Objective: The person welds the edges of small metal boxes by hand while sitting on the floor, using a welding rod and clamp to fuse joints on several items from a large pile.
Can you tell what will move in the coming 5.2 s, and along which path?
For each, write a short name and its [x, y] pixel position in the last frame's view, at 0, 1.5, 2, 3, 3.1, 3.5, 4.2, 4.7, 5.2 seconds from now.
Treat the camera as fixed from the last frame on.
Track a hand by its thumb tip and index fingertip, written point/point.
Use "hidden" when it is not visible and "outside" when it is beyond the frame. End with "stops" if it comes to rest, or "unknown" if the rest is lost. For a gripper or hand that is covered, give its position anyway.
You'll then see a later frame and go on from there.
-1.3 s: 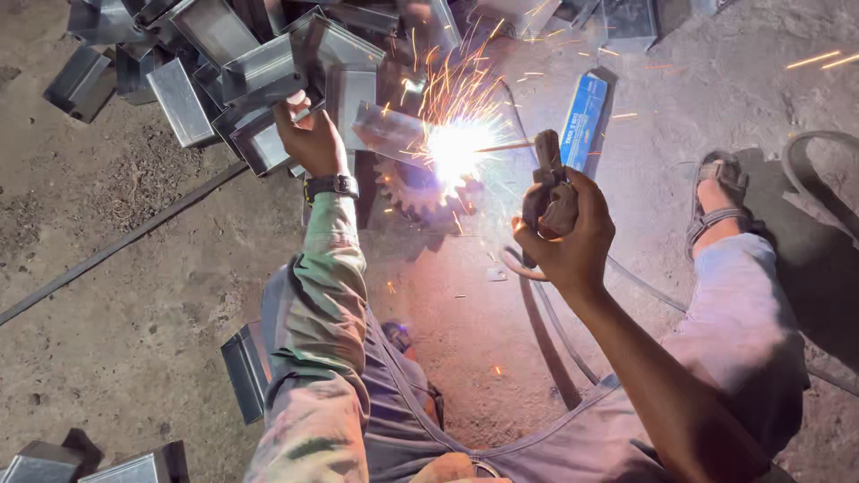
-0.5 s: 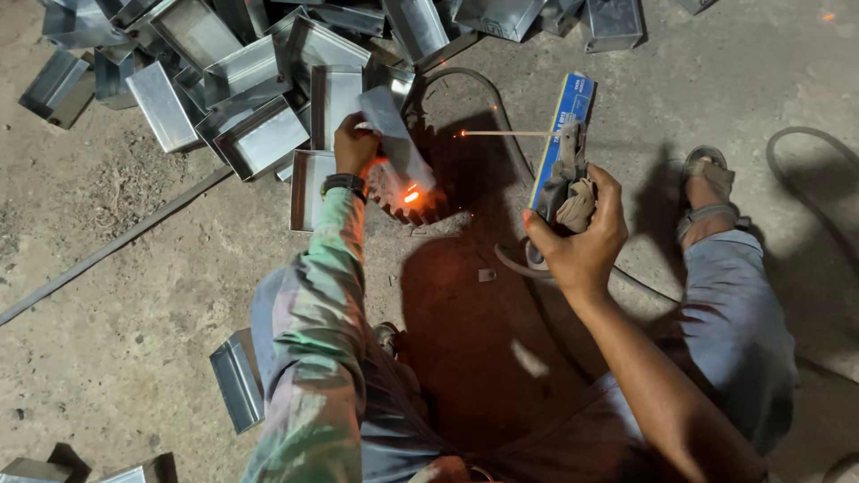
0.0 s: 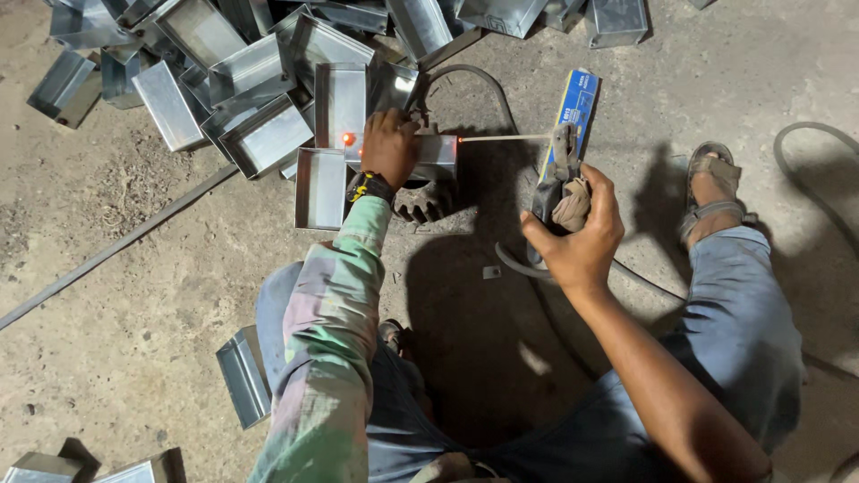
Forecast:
welding electrode holder with rod: [560, 184] [548, 186] [590, 161] [610, 148] [599, 150] [606, 176] [587, 179] [549, 177] [525, 186]
small galvanized metal box: [409, 152] [413, 160] [415, 158] [220, 133] stops
small galvanized metal box: [244, 377] [244, 377] [244, 377] [263, 381] [260, 381] [238, 356] [346, 156] [394, 151] [382, 156]
left hand: [415, 139]/[415, 130] [356, 93]/[353, 84] [410, 173]/[402, 117] [297, 324]/[266, 317] [309, 365]/[290, 358] [282, 334]/[256, 337] [357, 130]/[356, 135] [360, 134]/[343, 155] [247, 157]/[235, 154]
right hand: [526, 213]/[581, 168] [520, 217]/[568, 166] [548, 191]/[613, 157] [574, 178]/[629, 145] [569, 178]/[622, 142] [588, 172]/[602, 175] [555, 201]/[609, 168] [521, 207]/[568, 161] [501, 218]/[544, 168]

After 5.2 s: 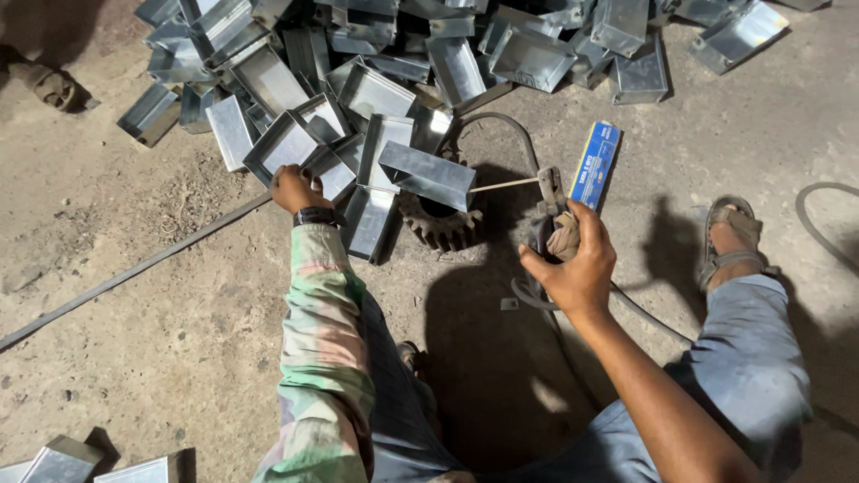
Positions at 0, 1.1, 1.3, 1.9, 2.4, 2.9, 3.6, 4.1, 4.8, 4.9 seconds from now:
welding electrode holder with rod: [552, 217] [542, 218] [542, 219] [562, 213] [557, 211] [549, 218] [546, 213] [554, 212] [574, 217] [573, 218]
small galvanized metal box: [428, 176] [428, 176] [428, 176] [413, 172] [424, 180] [428, 182] [426, 187] [426, 187] [433, 212] [438, 214]
left hand: [295, 168]/[285, 165] [315, 160]/[307, 159] [324, 159]/[314, 159] [400, 162]/[385, 159] [438, 165]/[439, 165] [410, 143]/[412, 136] [360, 116]/[358, 118] [390, 127]/[385, 121] [444, 239]/[444, 226] [445, 219]/[439, 199]
right hand: [525, 246]/[571, 202] [518, 249]/[557, 203] [518, 250]/[556, 204] [529, 237]/[581, 198] [525, 234]/[578, 198] [520, 241]/[571, 202] [519, 243]/[566, 200] [525, 238]/[574, 196] [538, 241]/[592, 204] [536, 242]/[590, 205]

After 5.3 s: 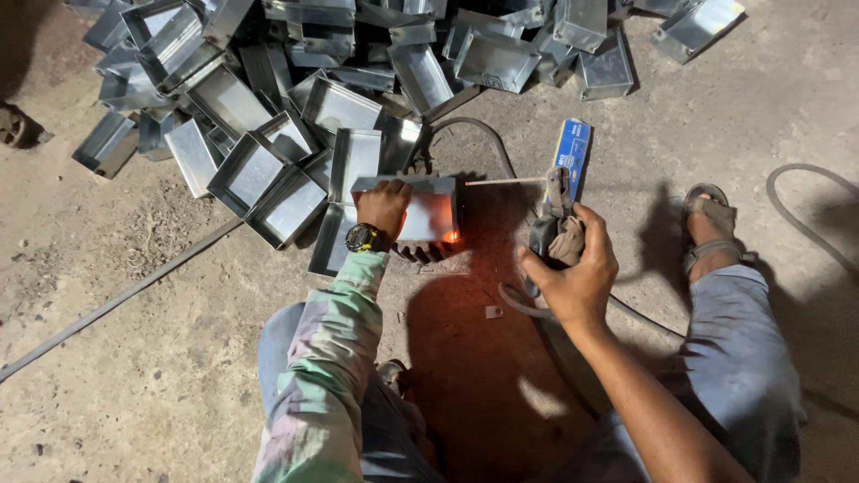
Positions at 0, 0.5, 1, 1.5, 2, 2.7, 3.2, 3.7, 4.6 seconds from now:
welding electrode holder with rod: [553, 223] [540, 229] [531, 228] [532, 228] [534, 226] [548, 224] [542, 227] [541, 225] [558, 218]
small galvanized metal box: [408, 209] [416, 191] [404, 193] [404, 193] [409, 188] [415, 183] [422, 202] [412, 203] [412, 203]
left hand: [400, 201]/[405, 195] [386, 173]/[380, 155] [315, 154]/[311, 146] [322, 155]/[316, 147] [361, 167]/[342, 163] [409, 174]/[403, 171] [402, 161]/[401, 156] [342, 133]/[339, 131] [369, 148]/[359, 139]
right hand: [525, 249]/[573, 208] [514, 257]/[561, 210] [508, 257]/[550, 209] [510, 261]/[545, 211] [511, 258]/[549, 211] [516, 252]/[567, 212] [511, 256]/[562, 213] [515, 258]/[557, 211] [524, 246]/[578, 203]

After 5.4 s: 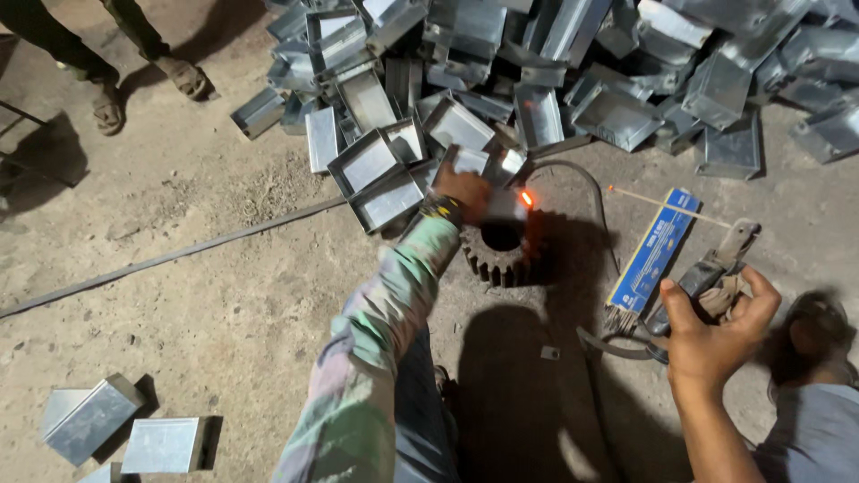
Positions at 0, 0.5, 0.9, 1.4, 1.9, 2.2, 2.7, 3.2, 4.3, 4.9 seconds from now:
welding electrode holder with rod: [709, 279] [714, 262] [685, 296] [694, 299] [703, 303] [710, 306] [662, 286] [634, 282] [631, 283] [626, 280]
small galvanized metal box: [491, 199] [367, 110] stops
small galvanized metal box: hidden [370, 366] [370, 366] [373, 362] [380, 310] [409, 200] [514, 222] [520, 210] stops
small galvanized metal box: hidden [365, 447] [354, 417] [329, 455] [329, 455] [329, 455] [329, 455] hidden hidden hidden
left hand: [482, 196]/[480, 196] [353, 284]/[341, 266] [394, 423]/[382, 422] [402, 394]/[397, 386] [409, 300]/[407, 295] [396, 160]/[396, 168] [477, 194]/[478, 195] [398, 167]/[394, 161] [404, 169]/[400, 162] [415, 171]/[413, 167]
right hand: [668, 288]/[736, 275] [681, 276]/[749, 261] [631, 254]/[662, 239] unknown

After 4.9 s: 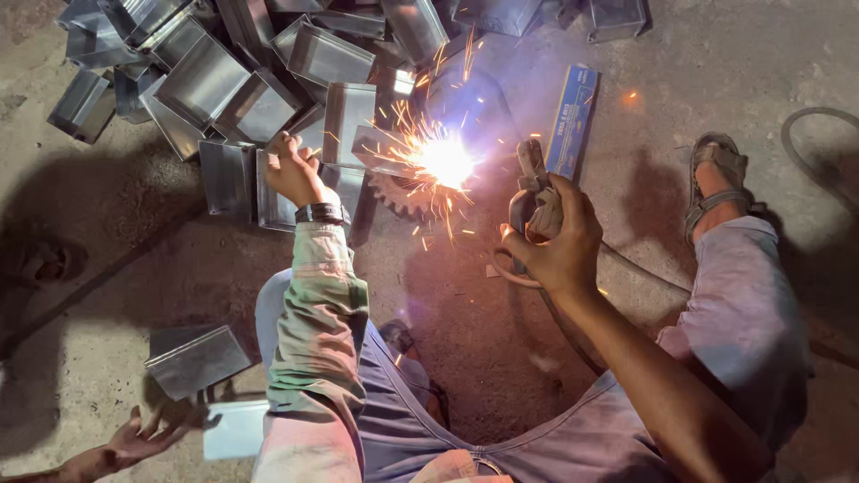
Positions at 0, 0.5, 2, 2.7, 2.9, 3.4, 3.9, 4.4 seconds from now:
welding electrode holder with rod: [534, 195] [551, 190] [532, 188] [537, 188] [562, 173] [557, 185] [558, 187] [538, 188]
small galvanized metal box: [397, 154] [407, 158] [400, 165] [413, 161] [416, 161] [413, 179] [429, 191] [404, 137]
left hand: [293, 139]/[289, 136] [382, 146]/[376, 148] [269, 93]/[274, 89] [316, 95]/[310, 88] [408, 160]/[392, 116] [428, 210]/[427, 199] [400, 165]/[409, 159] [398, 143]/[405, 135]
right hand: [507, 230]/[548, 177] [520, 217]/[573, 174] [507, 220]/[552, 171] [508, 220]/[551, 171] [526, 201]/[583, 160] [522, 211]/[580, 168] [523, 213]/[582, 172] [508, 214]/[559, 168]

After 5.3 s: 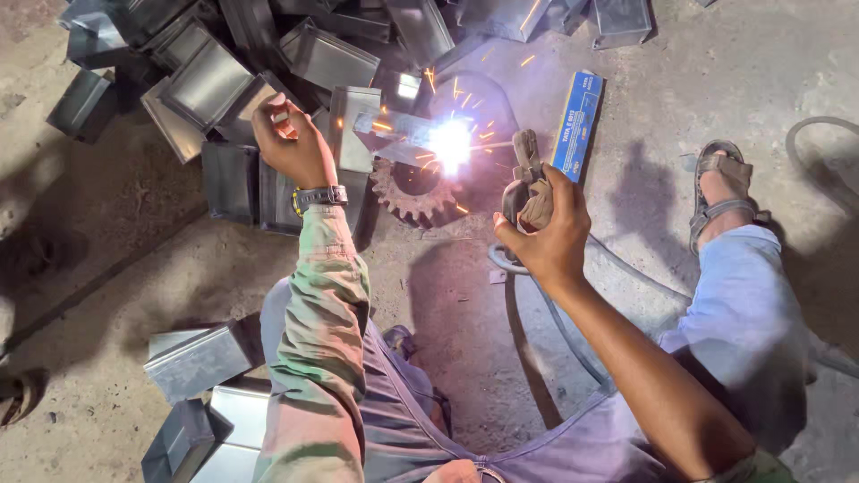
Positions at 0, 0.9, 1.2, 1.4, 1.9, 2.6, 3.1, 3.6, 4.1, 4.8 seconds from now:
welding electrode holder with rod: [528, 185] [553, 183] [557, 183] [552, 189] [535, 198] [529, 201] [559, 186] [606, 183] [618, 181] [589, 189]
small galvanized metal box: [401, 138] [404, 138] [399, 138] [411, 142] [426, 159] [413, 167] [413, 167] [447, 184] [281, 51] [281, 51]
left hand: [290, 108]/[284, 98] [381, 128]/[359, 137] [384, 122]/[367, 114] [408, 126]/[407, 122] [405, 122]/[403, 113] [339, 93]/[335, 92] [359, 104]/[352, 97] [429, 190]/[437, 169] [260, 157]/[248, 124] [307, 355]/[301, 353]
right hand: [502, 216]/[546, 168] [514, 208]/[573, 168] [515, 207]/[579, 175] [511, 211]/[576, 176] [497, 224]/[559, 182] [497, 230]/[543, 186] [516, 208]/[580, 171] [561, 203]/[630, 174] [576, 199]/[645, 174] [578, 180]/[579, 181]

